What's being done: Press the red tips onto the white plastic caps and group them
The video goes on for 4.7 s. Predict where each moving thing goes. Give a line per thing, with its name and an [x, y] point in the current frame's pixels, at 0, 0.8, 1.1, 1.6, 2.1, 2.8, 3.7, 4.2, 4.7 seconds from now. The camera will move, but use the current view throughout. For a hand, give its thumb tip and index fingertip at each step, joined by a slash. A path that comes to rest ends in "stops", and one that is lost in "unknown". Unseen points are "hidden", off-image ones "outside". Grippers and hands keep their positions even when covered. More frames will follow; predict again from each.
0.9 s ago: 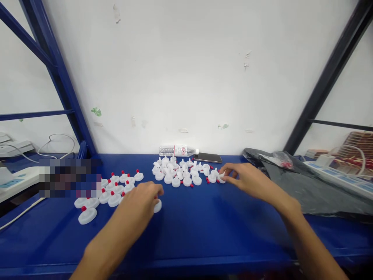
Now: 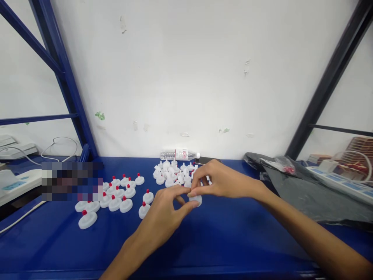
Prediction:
white plastic cap: [195, 199] [188, 201] [188, 199] [188, 199] [185, 204] [154, 205] [143, 200] stops
white plastic cap: hidden hidden hidden hidden hidden hidden [207, 175] [198, 202] [183, 196]
small red tip: hidden [217, 177] [208, 169] [191, 190] [186, 197] [153, 198] [141, 193] stops
left hand: [198, 198]/[198, 193] [192, 202]/[189, 196] [193, 202]/[190, 193] [191, 201]/[191, 190] [185, 207]/[188, 191] [149, 198]/[154, 201] [189, 199]/[187, 192] [202, 209]/[202, 197] [185, 200]/[186, 190]
right hand: [190, 193]/[194, 195] [223, 183]/[221, 185] [210, 171]/[209, 170] [190, 196]/[187, 191] [183, 204]/[183, 201] [202, 169]/[201, 172] [206, 173]/[211, 176] [200, 199]/[201, 201] [209, 186]/[212, 186]

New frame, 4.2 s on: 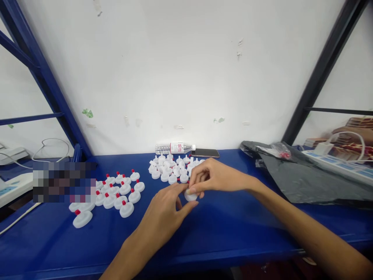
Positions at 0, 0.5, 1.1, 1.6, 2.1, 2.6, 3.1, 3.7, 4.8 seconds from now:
white plastic cap: [191, 194] [178, 189] [180, 190] [181, 191] [179, 206] [181, 202] [181, 196] [180, 196] [180, 185]
small red tip: [204, 176] [203, 176] [185, 170] [178, 183] [178, 196] hidden hidden hidden hidden
small red tip: hidden hidden hidden hidden hidden hidden [159, 178] hidden [173, 177]
left hand: [196, 200]/[196, 189] [179, 193]/[181, 183] [183, 194]/[181, 185] [185, 196]/[182, 192] [184, 202]/[180, 181] [152, 198]/[158, 192] unknown
right hand: [190, 192]/[193, 193] [205, 178]/[207, 177] [187, 173]/[184, 175] [180, 186]/[179, 185] [178, 198]/[179, 193] [176, 216]/[175, 201] [177, 209]/[174, 197] [178, 209]/[174, 199] [176, 196]/[179, 183]

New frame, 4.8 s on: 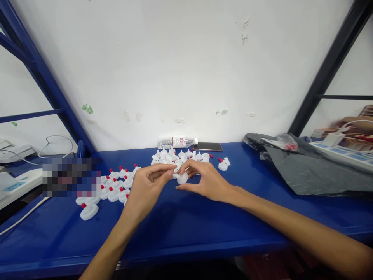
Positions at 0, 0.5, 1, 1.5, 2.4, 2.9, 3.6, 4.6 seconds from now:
white plastic cap: [182, 178] [182, 179] [182, 181] [162, 189] [144, 185] stops
white plastic cap: [223, 166] [223, 166] [223, 166] [223, 166] [223, 166] [223, 166] [189, 191] [185, 198]
small red tip: [174, 171] [175, 173] [178, 174] [163, 177] [141, 181] stops
small red tip: hidden hidden hidden hidden hidden hidden [192, 172] [186, 189]
left hand: [176, 171]/[177, 168] [177, 169]/[176, 164] [180, 174]/[181, 174] [160, 182]/[164, 186] [148, 176]/[146, 172] [187, 189]/[191, 193] [193, 196]/[193, 190] [182, 188]/[185, 193]
right hand: [178, 190]/[181, 177] [177, 192]/[182, 180] [177, 194]/[186, 180] [200, 148]/[202, 151] [204, 164]/[209, 173] [207, 168]/[207, 168] [192, 173]/[195, 173] [184, 197]/[182, 192]

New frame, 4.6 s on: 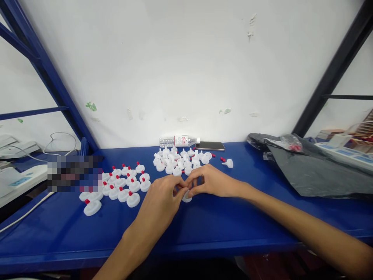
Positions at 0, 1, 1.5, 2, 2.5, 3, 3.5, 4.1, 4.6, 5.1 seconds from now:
white plastic cap: [187, 196] [157, 195] [142, 195] stops
white plastic cap: [229, 163] [202, 172] [191, 186] [180, 187] [181, 185] [183, 186] [184, 188] [183, 188] [184, 192] [153, 203]
small red tip: [188, 187] [157, 188] [140, 188] [140, 188] [140, 188] [140, 188] [140, 188] [140, 188] hidden hidden
small red tip: hidden [193, 175] [192, 175] [191, 176] [188, 164] [188, 169] [182, 181] [181, 181] hidden hidden
left hand: [184, 186]/[187, 191] [175, 186]/[172, 170] [196, 190]/[195, 172] [179, 191]/[185, 181] [180, 187]/[182, 180] [185, 187]/[183, 181] [185, 189]/[185, 188] [185, 190]/[184, 188] [178, 182]/[183, 178] [147, 194]/[149, 201]
right hand: [186, 195]/[184, 190] [198, 173]/[199, 173] [188, 181]/[190, 178] [192, 176]/[192, 175] [192, 170]/[188, 170] [188, 172]/[188, 173] [185, 181]/[180, 182] [184, 183]/[180, 183] [181, 191]/[179, 188] [202, 156]/[198, 155]

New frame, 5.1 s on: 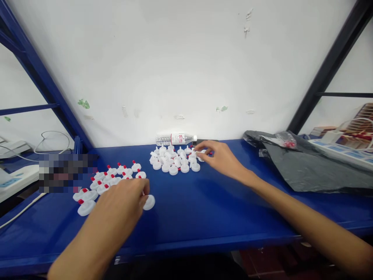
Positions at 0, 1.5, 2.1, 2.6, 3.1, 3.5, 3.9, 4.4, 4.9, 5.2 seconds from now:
white plastic cap: [149, 202] [104, 208] stops
white plastic cap: [201, 157] [176, 171] [173, 183] [175, 185] [182, 180] [181, 179] [181, 179] [179, 175] [168, 183] [163, 184]
small red tip: hidden hidden [219, 158] [215, 161] [182, 172] [181, 170] [180, 171] [180, 166] [167, 177] [162, 178]
left hand: [143, 193]/[145, 200] [181, 175]/[176, 167] [173, 185]/[174, 181] [175, 187]/[176, 183] [184, 186]/[185, 179] [185, 183]/[186, 176] [184, 182]/[186, 175] [179, 180]/[181, 168] [166, 186]/[168, 177] [161, 183]/[161, 183]
right hand: [199, 154]/[195, 153] [196, 157]/[192, 152] [220, 159]/[220, 159] [216, 162]/[219, 166] [182, 168]/[182, 174] [181, 168]/[183, 174] [181, 169]/[181, 173] [183, 165]/[183, 169] [202, 142]/[201, 144] [196, 157]/[195, 158]

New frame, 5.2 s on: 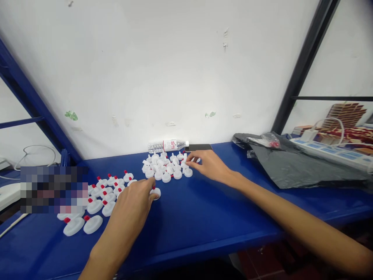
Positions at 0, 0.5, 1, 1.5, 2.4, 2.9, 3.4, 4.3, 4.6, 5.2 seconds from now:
white plastic cap: [155, 194] [149, 194] [128, 202] stops
white plastic cap: [188, 173] [187, 172] [174, 184] [176, 185] [172, 196] [155, 197] [156, 198] [142, 194] stops
white plastic cap: [196, 158] [196, 158] [196, 158] [196, 158] [196, 158] [196, 158] [190, 153] [177, 190] stops
small red tip: [154, 187] [146, 188] [126, 194] stops
small red tip: hidden [182, 167] [174, 176] [173, 175] [175, 189] hidden hidden [143, 187] stops
small red tip: [219, 172] [219, 172] [219, 172] [219, 172] [219, 172] [219, 172] [219, 172] [219, 171] [209, 174] [180, 177]
left hand: [154, 192]/[154, 192] [152, 184]/[149, 178] [183, 189]/[178, 180] [184, 188]/[178, 172] [172, 188]/[176, 190] [153, 189]/[157, 190] [156, 188]/[159, 188] [184, 186]/[183, 196] [185, 188]/[181, 186] [184, 189]/[182, 185]
right hand: [187, 163]/[187, 164] [184, 169]/[182, 170] [174, 176]/[173, 176] [173, 175]/[171, 178] [176, 198]/[173, 195] [198, 157]/[195, 155] [194, 152]/[193, 151] [220, 172]/[223, 170] [210, 175]/[212, 177] [181, 180]/[179, 177]

